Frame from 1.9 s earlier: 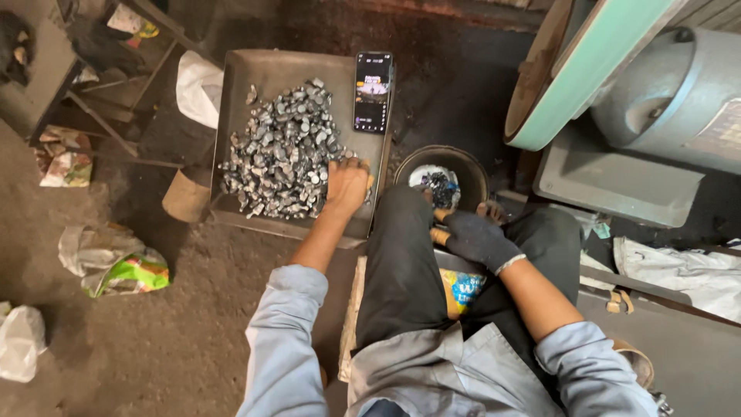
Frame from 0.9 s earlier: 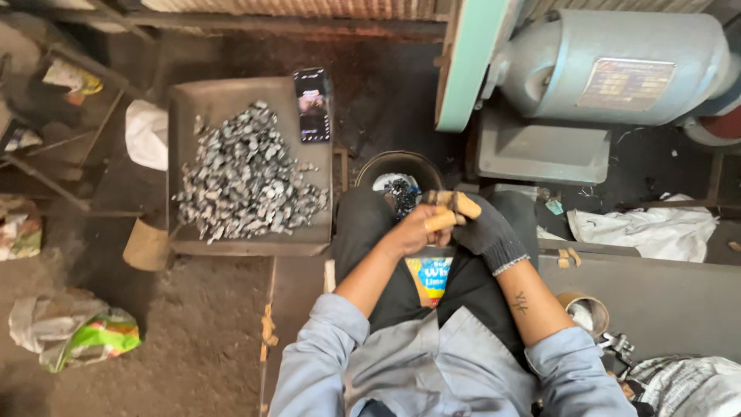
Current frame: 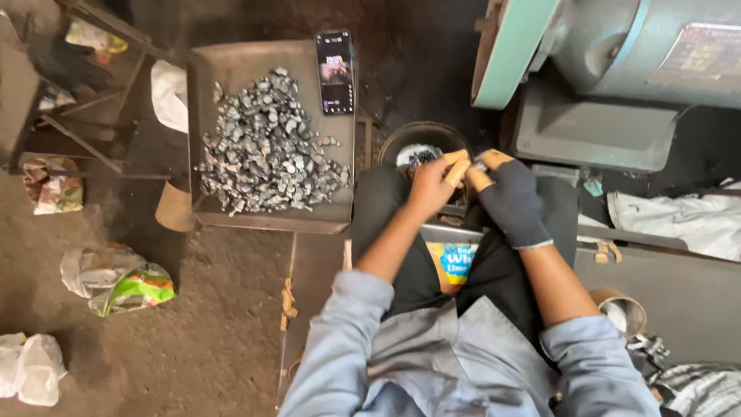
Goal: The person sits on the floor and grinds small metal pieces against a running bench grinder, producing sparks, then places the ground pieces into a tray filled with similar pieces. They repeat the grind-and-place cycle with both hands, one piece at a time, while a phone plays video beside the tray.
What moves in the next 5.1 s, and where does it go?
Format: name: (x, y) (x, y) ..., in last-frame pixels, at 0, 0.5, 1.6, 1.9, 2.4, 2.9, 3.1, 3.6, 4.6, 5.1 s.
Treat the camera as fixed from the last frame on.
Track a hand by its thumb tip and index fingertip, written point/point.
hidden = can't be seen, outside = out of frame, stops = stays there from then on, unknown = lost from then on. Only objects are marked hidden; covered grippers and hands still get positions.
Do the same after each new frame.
small metal piece: (476, 166) (461, 111) (490, 120) (477, 136) (461, 113) hidden hidden hidden hidden hidden
small metal piece: hidden hidden hidden hidden hidden hidden hidden (493, 161) (493, 149) (453, 112)
left hand: (471, 168)/(468, 151) (454, 105)/(457, 95) (492, 139)/(487, 129) (470, 146)/(477, 135) (457, 102)/(460, 96) (344, 140)/(344, 129) (397, 150)/(398, 140) (486, 182)/(494, 182) (480, 180)/(472, 151) (450, 119)/(455, 113)
right hand: (464, 173)/(472, 165) (454, 125)/(447, 108) (478, 125)/(484, 125) (483, 135)/(474, 134) (453, 135)/(446, 114) (432, 200)/(438, 169) (432, 196)/(440, 159) (486, 169)/(467, 165) (492, 154)/(483, 152) (459, 133)/(443, 115)

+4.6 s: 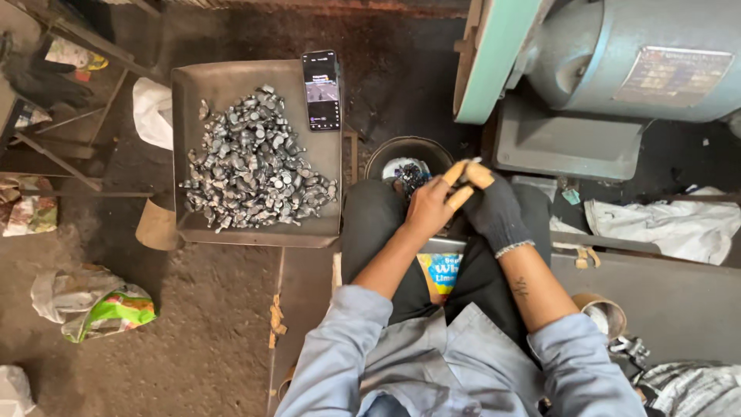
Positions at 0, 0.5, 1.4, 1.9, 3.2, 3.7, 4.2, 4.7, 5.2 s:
small metal piece: (475, 161) (436, 126) (463, 140) (451, 132) hidden hidden hidden hidden hidden
small metal piece: hidden hidden hidden hidden hidden (452, 199) (474, 164) (467, 148) (462, 168)
left hand: (464, 191)/(455, 163) (433, 133)/(438, 127) (469, 155)/(458, 148) (443, 124)/(439, 115) (379, 159)/(379, 146) (465, 218)/(472, 219) (464, 177)/(474, 184) (460, 157)/(470, 160) (464, 182)/(458, 157)
right hand: (474, 166)/(465, 164) (443, 147)/(426, 130) (453, 143)/(465, 136) (451, 140)/(441, 131) (419, 217)/(422, 182) (477, 197)/(452, 203) (469, 179)/(453, 169) (453, 163)/(452, 145) (475, 159)/(467, 157)

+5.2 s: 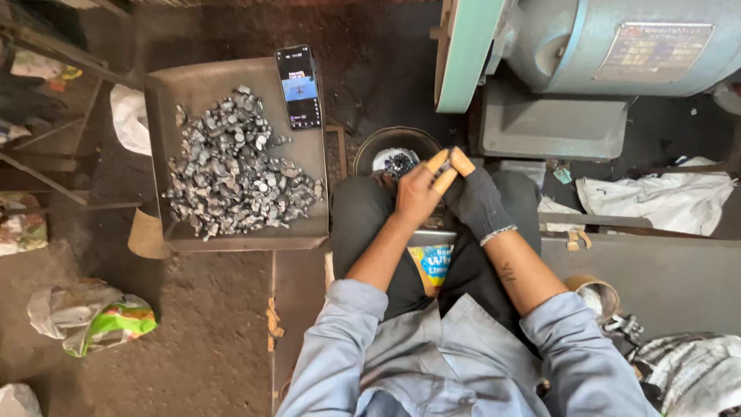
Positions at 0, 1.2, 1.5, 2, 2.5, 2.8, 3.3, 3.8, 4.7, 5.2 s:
small metal piece: (448, 158) (449, 127) (449, 131) (429, 123) hidden hidden hidden hidden hidden hidden
small metal piece: hidden hidden hidden hidden hidden hidden (412, 172) (450, 190) (448, 176) (441, 137)
left hand: (451, 171)/(443, 146) (454, 144)/(453, 139) (444, 144)/(443, 129) (426, 107)/(423, 93) (293, 143)/(291, 137) (301, 142)/(300, 135) (396, 166)/(399, 155) (447, 203)/(454, 204) (446, 186)/(438, 186) (442, 145)/(436, 124)
right hand: (461, 147)/(453, 146) (443, 132)/(449, 126) (446, 134)/(443, 131) (431, 120)/(419, 115) (405, 195)/(410, 173) (401, 213)/(403, 184) (416, 198)/(414, 168) (456, 192)/(441, 190) (443, 190)/(445, 164) (446, 152)/(436, 139)

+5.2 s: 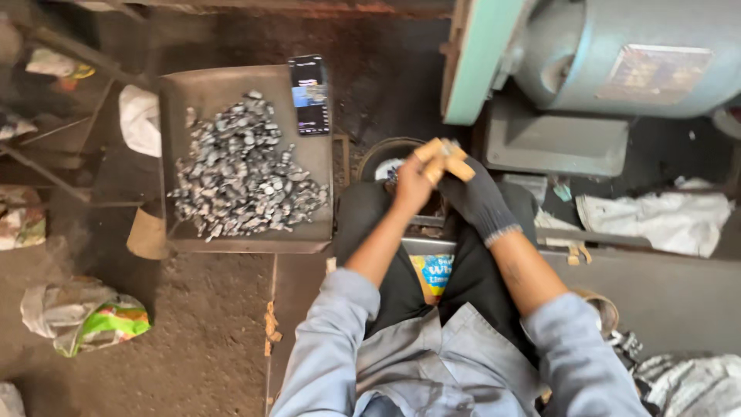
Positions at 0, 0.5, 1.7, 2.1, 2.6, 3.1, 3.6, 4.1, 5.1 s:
small metal piece: (446, 148) (450, 156) (442, 136) (425, 138) hidden hidden hidden hidden hidden
small metal piece: hidden hidden hidden hidden hidden (449, 212) (454, 137) (460, 167) (426, 139)
left hand: (446, 156)/(441, 136) (450, 174)/(444, 164) (436, 132)/(432, 123) (408, 146)/(391, 127) (324, 149)/(309, 128) (453, 226)/(458, 231) (450, 141)/(455, 148) (454, 181)/(455, 186) (424, 145)/(425, 132)
right hand: (451, 163)/(441, 150) (446, 168)/(443, 155) (449, 144)/(435, 136) (428, 171)/(435, 140) (401, 221)/(403, 195) (468, 220)/(451, 217) (443, 149)/(442, 144) (450, 193)/(461, 155) (424, 170)/(423, 137)

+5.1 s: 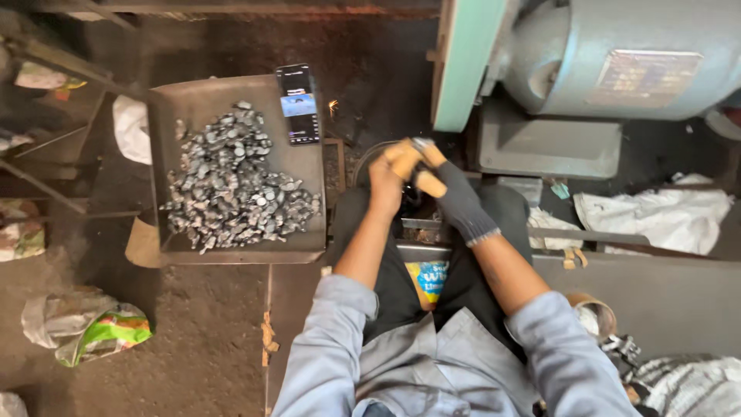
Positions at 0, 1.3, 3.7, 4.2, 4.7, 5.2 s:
left hand: (416, 150)/(417, 137) (426, 154)/(427, 144) outside (378, 265)/(353, 238) (318, 167)/(319, 160) (341, 174)/(330, 166)
right hand: (415, 177)/(414, 143) (442, 156)/(433, 147) (410, 252)/(419, 233) (412, 249)/(414, 227) (408, 248)/(408, 227) (408, 231)/(407, 211)

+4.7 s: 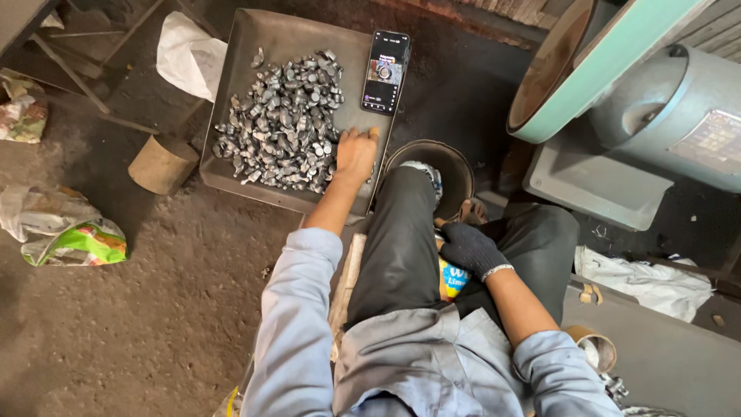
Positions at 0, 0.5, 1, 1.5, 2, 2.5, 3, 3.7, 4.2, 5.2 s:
small metal piece: hidden hidden (487, 220) (497, 155) (494, 154) (491, 154) (494, 176) (506, 156) (498, 141) hidden
left hand: (368, 140)/(370, 134) (396, 152)/(386, 141) (480, 228)/(486, 230) (495, 156)/(504, 160) (483, 205)/(480, 201) (486, 164)/(488, 150) (493, 195)/(488, 184) (503, 173)/(497, 163) (496, 133)/(494, 126) (432, 169)/(429, 157)
right hand: (432, 241)/(436, 223) (439, 225)/(441, 207) (494, 218)/(478, 211) (485, 152)/(486, 157) (487, 203)/(499, 182) (501, 167)/(488, 157) (494, 182)/(491, 172) (500, 157)/(509, 157) (496, 157)/(488, 141) (459, 194)/(454, 175)

